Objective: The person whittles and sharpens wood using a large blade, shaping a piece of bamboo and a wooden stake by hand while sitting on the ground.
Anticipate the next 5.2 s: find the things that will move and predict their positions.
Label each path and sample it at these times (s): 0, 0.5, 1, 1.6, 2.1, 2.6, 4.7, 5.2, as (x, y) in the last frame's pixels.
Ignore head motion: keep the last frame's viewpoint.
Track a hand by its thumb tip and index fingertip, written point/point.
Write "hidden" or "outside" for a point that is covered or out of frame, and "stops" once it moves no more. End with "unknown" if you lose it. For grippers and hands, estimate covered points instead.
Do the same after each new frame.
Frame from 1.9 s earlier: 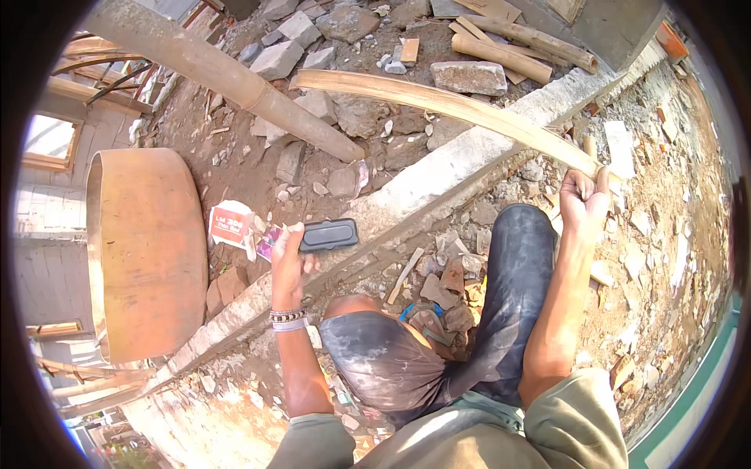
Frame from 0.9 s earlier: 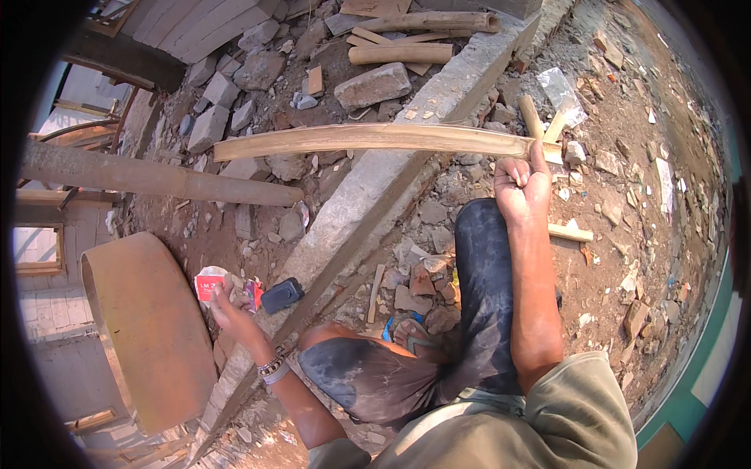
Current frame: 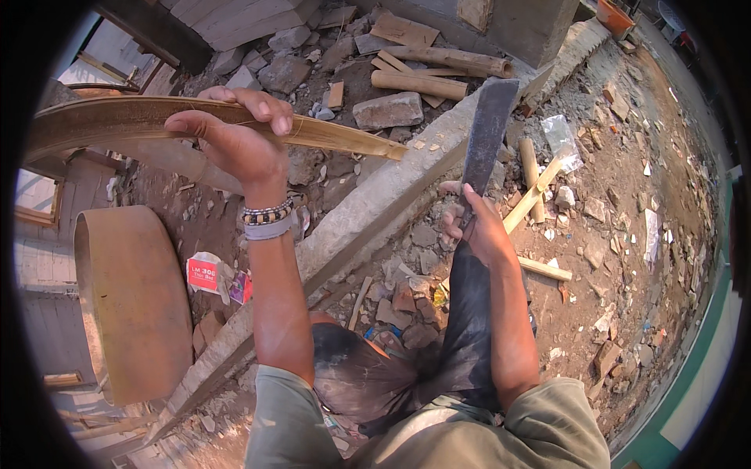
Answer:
long split bamboo strip: (217, 114) (196, 78) (222, 61) (208, 73) (209, 76) (219, 77) (276, 90) (263, 94)
dark steel machete: (486, 141) (430, 167) (422, 169) (434, 154) (435, 147) (499, 141) (435, 156) (561, 185)
left hand: (159, 141)/(238, 89) (194, 87)/(278, 88) (227, 63)/(304, 84) (212, 86)/(306, 93) (206, 86)/(294, 99) (213, 90)/(311, 99) (199, 111)/(317, 111) (182, 119)/(299, 114)
right hand: (480, 180)/(448, 190) (438, 203)/(436, 215) (430, 209)/(427, 219) (435, 198)/(427, 205) (437, 197)/(437, 189) (446, 184)/(440, 180) (436, 194)/(414, 211) (488, 188)/(459, 186)

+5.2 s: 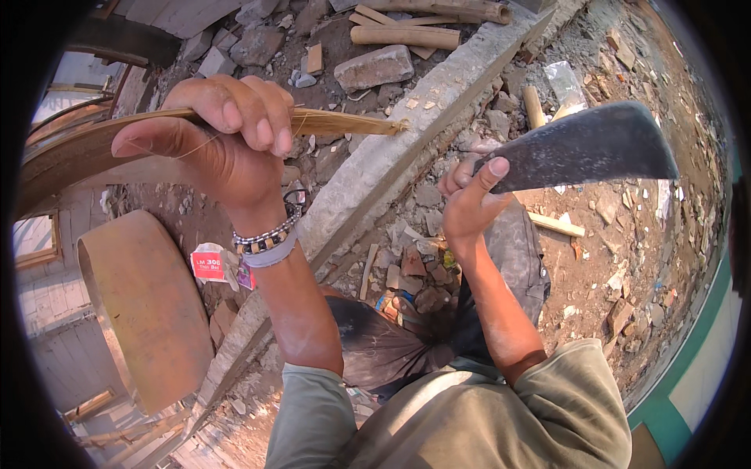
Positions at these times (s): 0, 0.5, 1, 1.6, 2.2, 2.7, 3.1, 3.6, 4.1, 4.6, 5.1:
long split bamboo strip: (182, 117) (214, 102) (207, 110) (223, 106) (297, 131) (296, 131) (305, 137) (288, 137) (301, 135) (296, 133) (288, 133)
dark steel machete: (569, 150) (459, 107) (402, 129) (406, 129) (476, 85) (553, 94) (433, 95) (549, 102) (592, 136) (568, 149) (561, 158)
left hand: (109, 177)/(227, 129) (114, 153)/(242, 88) (125, 177)/(251, 119) (125, 170)/(242, 101) (111, 186)/(233, 129) (106, 192)/(209, 138) (106, 199)/(226, 150) (101, 210)/(203, 170) (108, 210)/(217, 167) (108, 193)/(214, 158) (102, 200)/(202, 158)
right hand: (485, 157)/(450, 155) (438, 157)/(427, 163) (419, 171)/(418, 171) (422, 173)/(419, 192) (444, 131)/(422, 165) (489, 127)/(449, 145) (440, 138)/(421, 165) (475, 124)/(440, 143) (535, 139)/(481, 125) (499, 145)/(450, 151) (484, 161)/(448, 150)

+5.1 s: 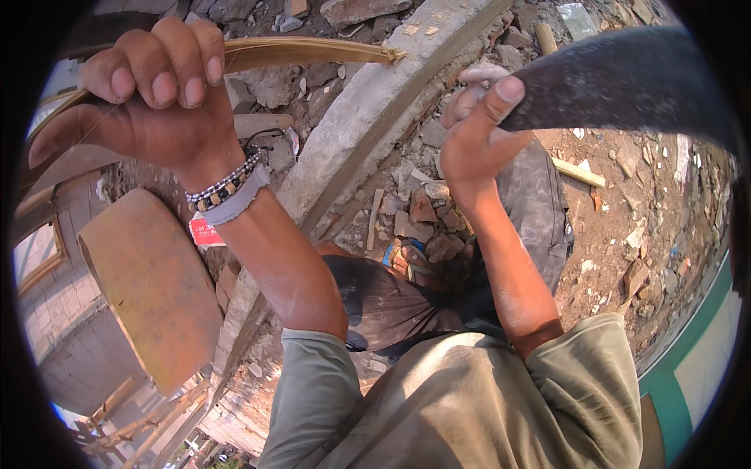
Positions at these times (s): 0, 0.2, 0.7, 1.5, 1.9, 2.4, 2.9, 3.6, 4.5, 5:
long split bamboo strip: (241, 53) (239, 63) (243, 61) (266, 42) (243, 54) (227, 72) (236, 53) (256, 41) (227, 57) (252, 40)
dark steel machete: (604, 86) (408, 46) (401, 48) (609, 54) (548, 37) (514, 37) (487, 39) (526, 52) (499, 57) (509, 52)
left hand: (44, 193)/(121, 105) (52, 194)/(123, 120) (45, 195)/(130, 116) (44, 163)/(147, 72) (36, 179)/(117, 109) (48, 195)/(112, 130) unknown
right hand: (509, 79)/(461, 70) (419, 96)/(416, 127) (411, 99)/(408, 131) (512, 60)/(450, 64) (489, 35)/(442, 76) (477, 37)/(435, 83) (452, 58)/(421, 100) (457, 66)/(426, 86) (430, 60)/(427, 88) (460, 19)/(437, 35)

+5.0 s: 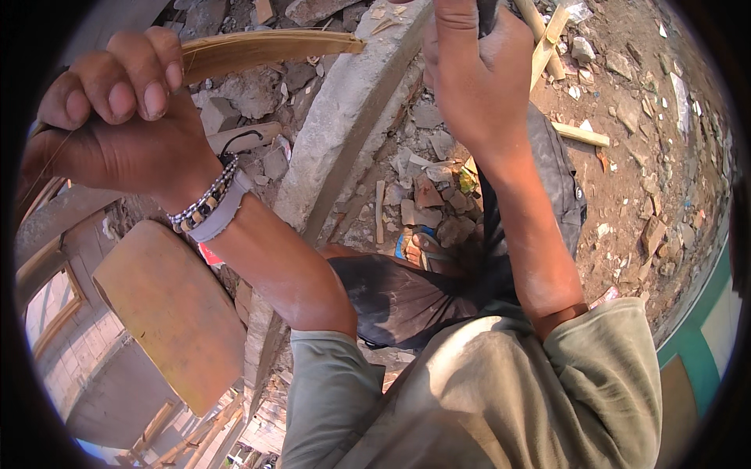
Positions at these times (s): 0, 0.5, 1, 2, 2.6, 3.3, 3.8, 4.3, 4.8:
long split bamboo strip: (202, 56) (198, 72) (201, 61) (185, 104) (188, 83) (192, 89) (140, 98) (185, 106) (163, 118)
dark steel machete: (487, 14) (454, 8) (487, 4) (410, 14) (502, 18) (374, 51) (434, 24) (458, 42) (444, 50)
right hand: outside/(406, 10) (436, 10)/(410, 50) (427, 17)/(412, 62) (415, 40)/(411, 80) (442, 17)/(415, 47) (392, 93)/(402, 117) (447, 88)/(428, 107) (472, 91)/(450, 101) (475, 113)/(449, 124)

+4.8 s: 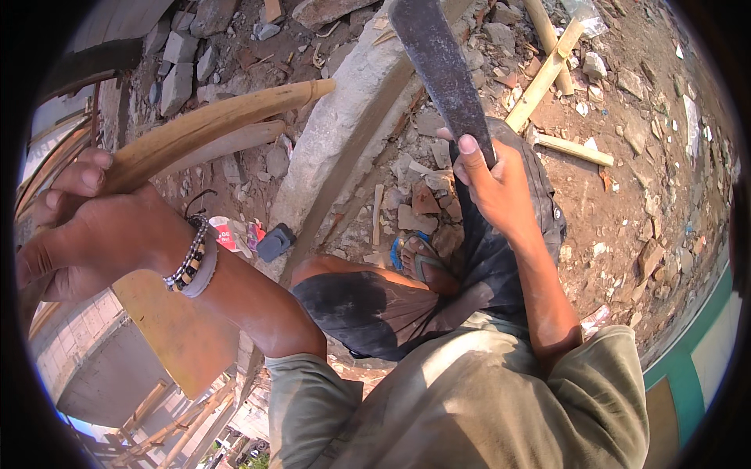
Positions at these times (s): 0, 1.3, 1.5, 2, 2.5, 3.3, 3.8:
long split bamboo strip: (164, 143) (154, 145) (170, 141) (178, 144) (183, 147) (184, 138) (184, 135)
dark steel machete: (441, 68) (430, 37) (357, 86) (378, 66) (361, 70) (370, 85) (381, 69)
right hand: (466, 136)/(443, 142) (397, 103)/(399, 129) (404, 118)/(404, 131) (402, 120)/(406, 140) (395, 116)/(401, 139) (388, 136)/(396, 154) (402, 121)/(410, 144)

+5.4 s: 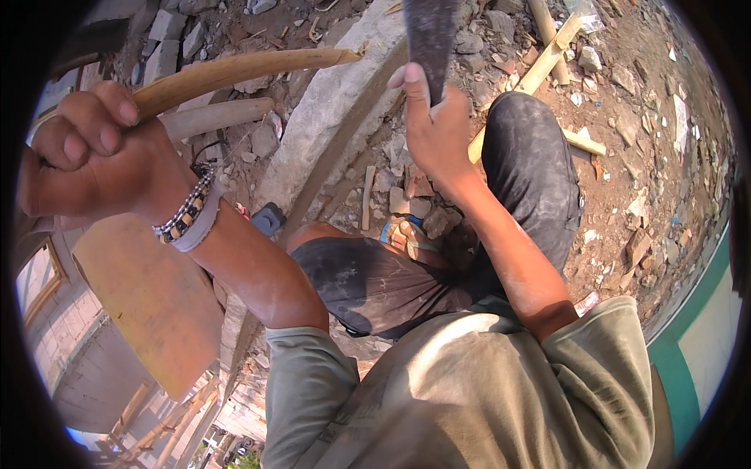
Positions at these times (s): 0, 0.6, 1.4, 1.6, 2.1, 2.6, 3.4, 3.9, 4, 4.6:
long split bamboo strip: (170, 90) (172, 118) (169, 109) (167, 118) (164, 116) (163, 125) (157, 118) (148, 127) (162, 124) (155, 154)
dark steel machete: (431, 38) (362, 57) (365, 59) (390, 42) (391, 41) (376, 50) (380, 53) (356, 48) (467, 22) (566, 24)
right hand: (407, 77)/(391, 94) (388, 106)/(395, 135) (388, 100)/(401, 123) (383, 71)/(396, 104) (383, 71)/(390, 86) (368, 95)/(382, 112) (407, 95)/(419, 115) (388, 95)/(397, 115) (388, 59)/(387, 86) (407, 63)/(372, 67)

